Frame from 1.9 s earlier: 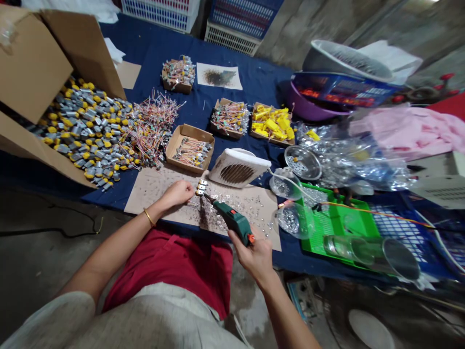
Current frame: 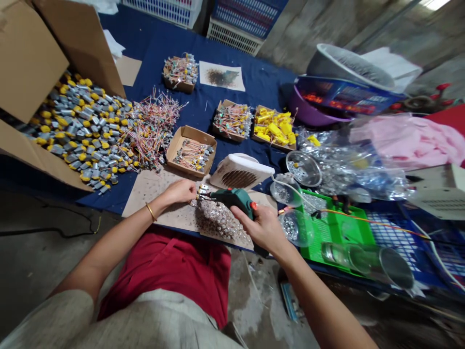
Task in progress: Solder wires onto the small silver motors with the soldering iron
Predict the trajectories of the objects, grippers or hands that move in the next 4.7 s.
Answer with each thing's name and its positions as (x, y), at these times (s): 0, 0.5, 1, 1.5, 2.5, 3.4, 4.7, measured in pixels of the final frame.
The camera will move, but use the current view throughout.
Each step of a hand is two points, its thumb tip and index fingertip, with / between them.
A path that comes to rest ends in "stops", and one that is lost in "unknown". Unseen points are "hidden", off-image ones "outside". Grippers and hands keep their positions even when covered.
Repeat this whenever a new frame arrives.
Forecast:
green soldering gun: (238, 201) (273, 243) (290, 260) (283, 254) hidden (271, 231) (268, 237)
left hand: (194, 196)/(193, 198) (192, 196)/(192, 198) (195, 197)/(193, 198) (193, 201)/(192, 203) (205, 147)/(209, 144) (159, 134)/(161, 132) (137, 177)/(133, 184)
right hand: (231, 206)/(246, 224) (285, 241)/(263, 242) (313, 266)/(278, 249) (305, 261)/(272, 247) unknown

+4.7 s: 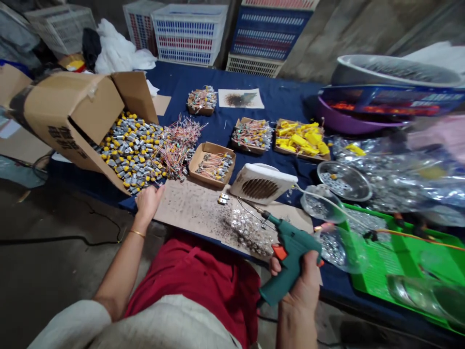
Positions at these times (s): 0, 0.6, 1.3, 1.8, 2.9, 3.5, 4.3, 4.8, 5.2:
green soldering gun: (293, 247) (258, 212) (285, 244) (275, 237) (303, 268) (294, 279) (287, 273) (300, 284) (309, 298)
thin wire lead: (161, 186) (195, 200) (204, 208) (209, 224) (225, 244) (231, 238) stops
left hand: (164, 186)/(160, 192) (191, 201)/(189, 202) (207, 212)/(206, 212) (210, 228)/(206, 226) (224, 243)/(223, 246) (232, 231)/(228, 236) stops
right hand: (311, 247)/(286, 239) (276, 213)/(250, 216) (303, 246)/(274, 243) (290, 236)/(263, 234) (324, 277)/(290, 271) (289, 284)/(290, 309) (279, 278)/(278, 287) (292, 287)/(292, 308) (300, 296)/(289, 311)

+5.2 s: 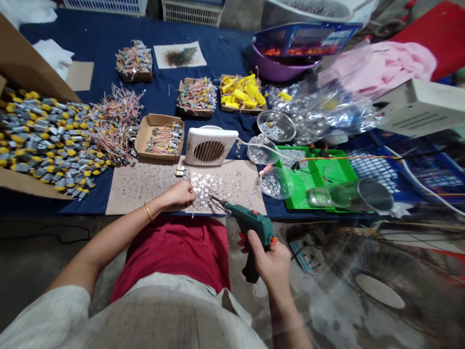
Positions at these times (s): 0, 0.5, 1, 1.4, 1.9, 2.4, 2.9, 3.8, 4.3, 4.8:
green soldering gun: (255, 228) (255, 227) (257, 225) (232, 199) (229, 211) (230, 208) (250, 216) (240, 215) (233, 215) (232, 215)
thin wire lead: (194, 204) (194, 203) (194, 202) (196, 203) (203, 215) (200, 218) (190, 198) stops
left hand: (194, 198)/(191, 202) (195, 197)/(191, 201) (195, 198)/(191, 202) (198, 198)/(193, 202) (205, 212)/(200, 210) (200, 216)/(198, 217) (189, 198)/(185, 203) (188, 194)/(184, 199) stops
right hand: (247, 229)/(243, 243) (248, 228)/(245, 245) (251, 230)/(249, 246) (248, 195)/(228, 189) (245, 208)/(221, 203) (246, 206)/(224, 195) (246, 220)/(245, 235) (236, 220)/(239, 237) (228, 221)/(231, 233) (227, 220)/(230, 233)

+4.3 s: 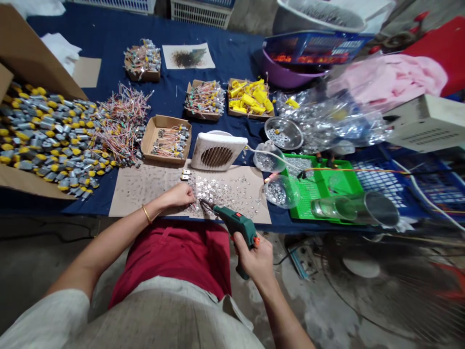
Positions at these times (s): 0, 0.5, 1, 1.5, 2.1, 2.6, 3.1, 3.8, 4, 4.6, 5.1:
green soldering gun: (240, 225) (238, 224) (231, 222) (235, 226) (251, 230) (265, 235) (231, 205) (246, 211) (249, 215) (253, 218) (248, 222)
small silver motor: (185, 177) (185, 177) (185, 177) (185, 177) (185, 177) (185, 177) (185, 177) (185, 177) (185, 177) (188, 179) (183, 195)
small silver motor: (187, 173) (187, 173) (187, 173) (187, 173) (187, 173) (187, 173) (187, 173) (187, 173) (187, 173) (188, 175) (185, 189)
thin wire lead: (195, 201) (196, 201) (195, 200) (195, 200) (196, 200) (190, 200) (167, 191) (177, 192) (178, 194) (181, 185) (176, 196)
left hand: (192, 199)/(188, 204) (193, 200)/(188, 204) (192, 200)/(189, 204) (193, 200)/(188, 204) (193, 201)/(188, 204) (195, 197)/(189, 199) (171, 194)/(170, 192) (177, 192)/(176, 196) (179, 192)/(175, 197) (184, 181)/(181, 183) (180, 196)/(177, 197)
right hand: (235, 231)/(237, 243) (234, 230)/(236, 243) (223, 229)/(225, 235) (229, 233)/(229, 238) (244, 236)/(245, 253) (267, 228)/(249, 227) (247, 204)/(230, 195) (256, 211)/(239, 207) (258, 214)/(241, 213) (261, 219)/(245, 217) (254, 222)/(243, 227)

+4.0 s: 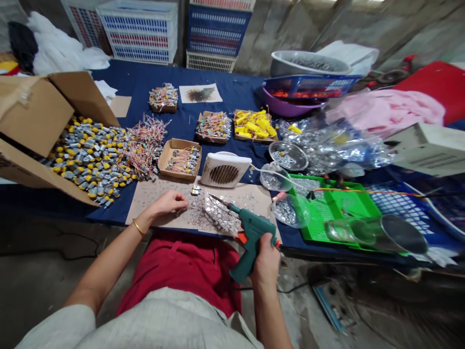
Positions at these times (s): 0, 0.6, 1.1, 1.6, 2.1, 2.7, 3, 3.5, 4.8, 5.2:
green soldering gun: (255, 231) (259, 233) (254, 236) (239, 231) (243, 232) (233, 233) (226, 232) (224, 232) (225, 243) (224, 242)
small silver motor: (195, 192) (197, 195) (192, 208) stops
small silver motor: (196, 188) (197, 190) (194, 203) stops
left hand: (189, 205)/(185, 210) (193, 196)/(191, 197) (190, 208)/(186, 210) (183, 211)/(180, 213) (189, 211)/(187, 211) (186, 209)/(186, 212) stops
right hand: (263, 229)/(248, 230) (266, 233)/(252, 234) (259, 235)/(250, 243) (239, 233)/(232, 248) (244, 234)/(235, 249) (230, 238)/(230, 255) (222, 239)/(225, 252) (220, 237)/(220, 247) (221, 253)/(220, 245) (220, 252)/(219, 244)

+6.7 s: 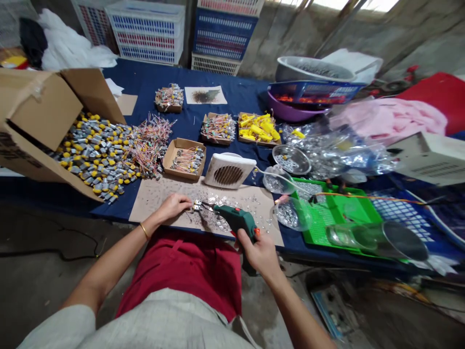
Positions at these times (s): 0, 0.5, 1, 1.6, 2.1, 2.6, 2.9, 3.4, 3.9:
green soldering gun: (239, 220) (232, 211) (229, 209) (241, 211) (255, 247) (256, 242) (256, 239) (261, 239) (268, 243)
right hand: (238, 226)/(240, 244) (228, 215)/(237, 233) (225, 213)/(238, 231) (237, 214)/(242, 234) (266, 243)/(246, 250) (267, 240)/(246, 244) (266, 235)/(247, 237) (273, 237)/(250, 241) (280, 242)/(256, 245)

